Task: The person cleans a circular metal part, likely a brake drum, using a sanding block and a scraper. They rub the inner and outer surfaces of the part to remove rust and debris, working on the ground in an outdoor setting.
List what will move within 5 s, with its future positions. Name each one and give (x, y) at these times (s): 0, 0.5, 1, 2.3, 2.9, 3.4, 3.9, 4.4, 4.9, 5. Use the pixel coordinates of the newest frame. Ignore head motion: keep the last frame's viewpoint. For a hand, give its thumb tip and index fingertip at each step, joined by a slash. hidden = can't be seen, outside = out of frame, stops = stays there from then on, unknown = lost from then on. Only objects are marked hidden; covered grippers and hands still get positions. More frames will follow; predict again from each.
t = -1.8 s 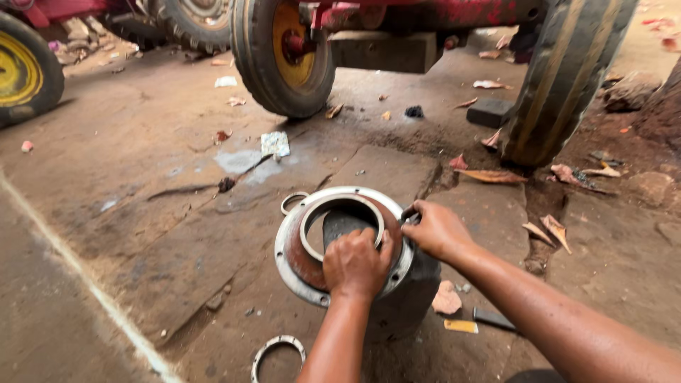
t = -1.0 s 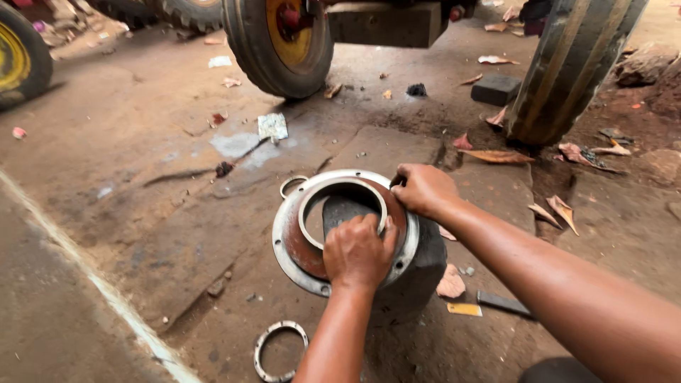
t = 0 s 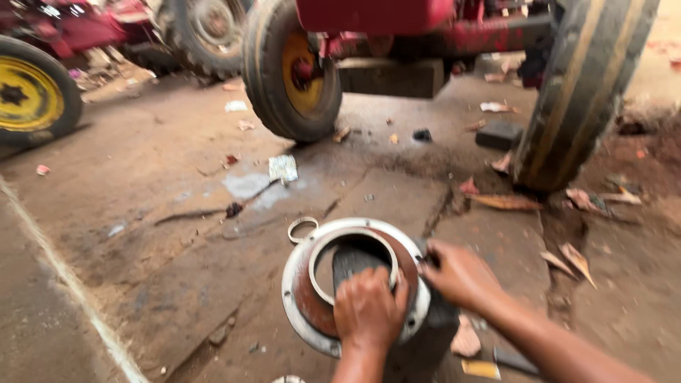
small dark sanding piece: (429, 259) (426, 263) (428, 258) (429, 263) (422, 244) (430, 261) (436, 265) (434, 276) (440, 287) (432, 287)
right hand: (418, 262)/(424, 253) (423, 268)/(428, 262) (420, 266)/(426, 257) (420, 278)/(426, 270) (412, 254)/(415, 245) (420, 268)/(423, 260) (420, 269)/(428, 263) (419, 278)/(426, 271) (426, 291)/(433, 286) (420, 287)/(427, 280)

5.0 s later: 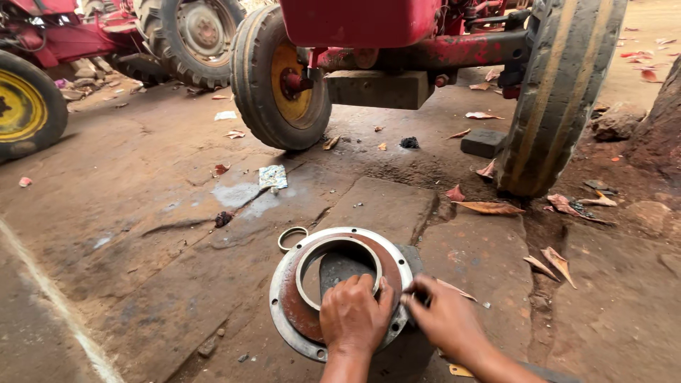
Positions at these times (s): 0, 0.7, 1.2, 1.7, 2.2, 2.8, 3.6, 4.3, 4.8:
small dark sanding piece: (417, 293) (423, 279) (422, 273) (405, 251) (401, 240) (413, 257) hidden hidden (418, 265)
left hand: (386, 280)/(372, 292) (387, 283)/(373, 296) (386, 283)/(374, 298) (385, 283)/(373, 298) (389, 280)/(375, 293) (393, 282)/(376, 293) (397, 289)/(378, 288) (399, 284)/(380, 286) (395, 283)/(376, 285)
right hand: (406, 293)/(413, 285) (408, 276)/(413, 272) (404, 273)/(408, 267) (400, 258)/(405, 254) (396, 246)/(404, 242) (405, 261)/(408, 253) (424, 368)/(414, 269) (424, 371)/(416, 267) (418, 312)/(410, 283)

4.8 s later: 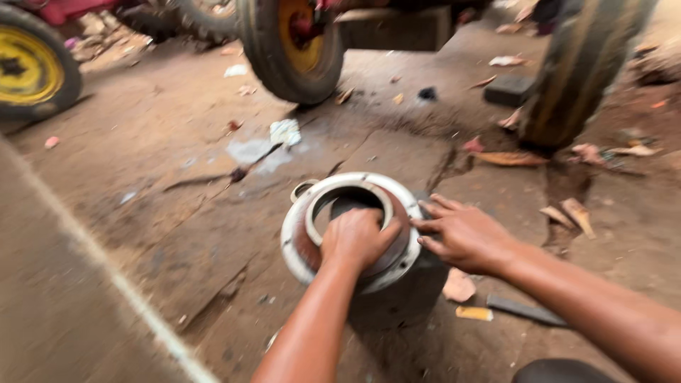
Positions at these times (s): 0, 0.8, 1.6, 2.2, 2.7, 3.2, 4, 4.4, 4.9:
right hand: (422, 254)/(415, 228) (429, 270)/(417, 228) (428, 249)/(416, 223) (434, 256)/(414, 229) (428, 245)/(409, 220) (429, 242)/(411, 217) (396, 281)/(407, 225) (400, 288)/(400, 225) (393, 298)/(415, 225)

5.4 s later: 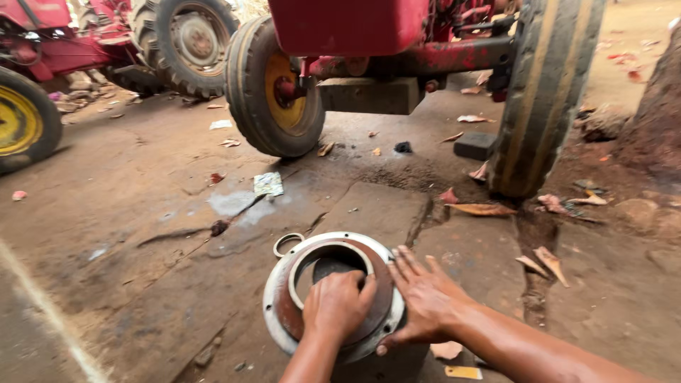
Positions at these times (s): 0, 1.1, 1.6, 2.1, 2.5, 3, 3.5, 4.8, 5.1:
small dark sanding piece: hidden hidden hidden (404, 265) (410, 256) (406, 256) (435, 296) stops
yellow scraper blade: (463, 372) (463, 372) (463, 372) (463, 372) (463, 372) (463, 372) (463, 372) (426, 252) (403, 280)
left hand: (378, 279)/(365, 290) (382, 277)/(369, 285) (384, 277)/(369, 283) (387, 280)/(372, 280) (386, 283)/(371, 288) (384, 283)/(369, 289) (373, 280)/(360, 288) (375, 276)/(360, 276) (371, 280)/(358, 293)
right hand: (392, 364)/(401, 273) outside/(412, 291) (402, 366)/(404, 265) (397, 300)/(401, 261) (402, 266)/(408, 251) (396, 270)/(408, 256) (512, 377)/(519, 370) (421, 264)/(422, 259) (398, 281)/(408, 275)

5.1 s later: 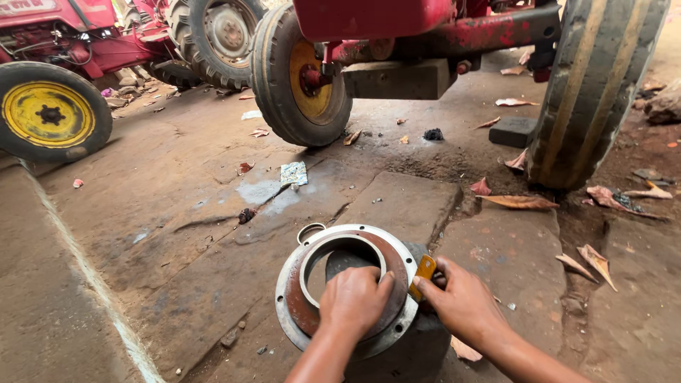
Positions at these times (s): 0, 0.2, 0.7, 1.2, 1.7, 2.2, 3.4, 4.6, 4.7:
yellow scraper blade: (422, 277) (409, 274) (421, 257) (437, 271) (423, 275) (428, 263) (422, 265) (422, 257) (420, 256)
left hand: (391, 275)/(379, 287) (379, 259)/(369, 275) (394, 268)/(382, 279) (391, 259)/(378, 272) (396, 261)/(384, 277) (396, 264)/(377, 271) (399, 264)/(378, 274) (404, 270)/(378, 270) (405, 273)/(378, 270)
right hand: (418, 278)/(430, 274) (409, 276)/(420, 273) (421, 265)/(430, 263) (431, 266)/(431, 264) (415, 273)/(416, 256) (415, 267)/(418, 257) (413, 274)/(410, 261) (413, 267)/(411, 253) (415, 265)/(411, 249)

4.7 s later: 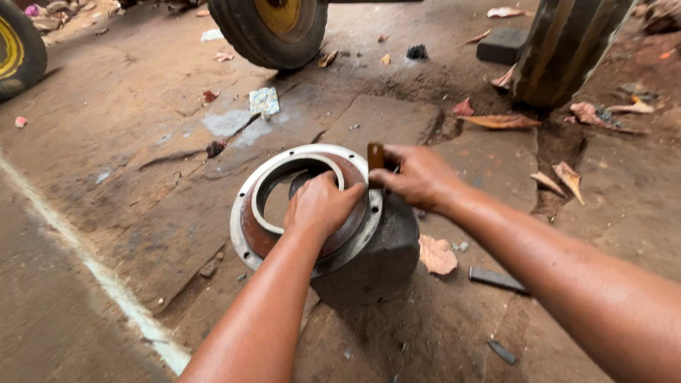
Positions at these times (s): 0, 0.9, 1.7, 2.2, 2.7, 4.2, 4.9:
yellow scraper blade: (376, 164) (380, 170) (378, 175) (379, 180) (379, 188) (375, 166) (380, 178)
left hand: (364, 186)/(338, 186) (365, 183)/(340, 181) (351, 170)/(339, 181) (348, 177)/(338, 188) stops
right hand: (375, 177)/(373, 161) (374, 182)/(374, 170) (372, 187)/(371, 184) (372, 197)/(372, 192) (373, 196)/(378, 195) (371, 176)/(380, 172) (374, 189)/(378, 184)

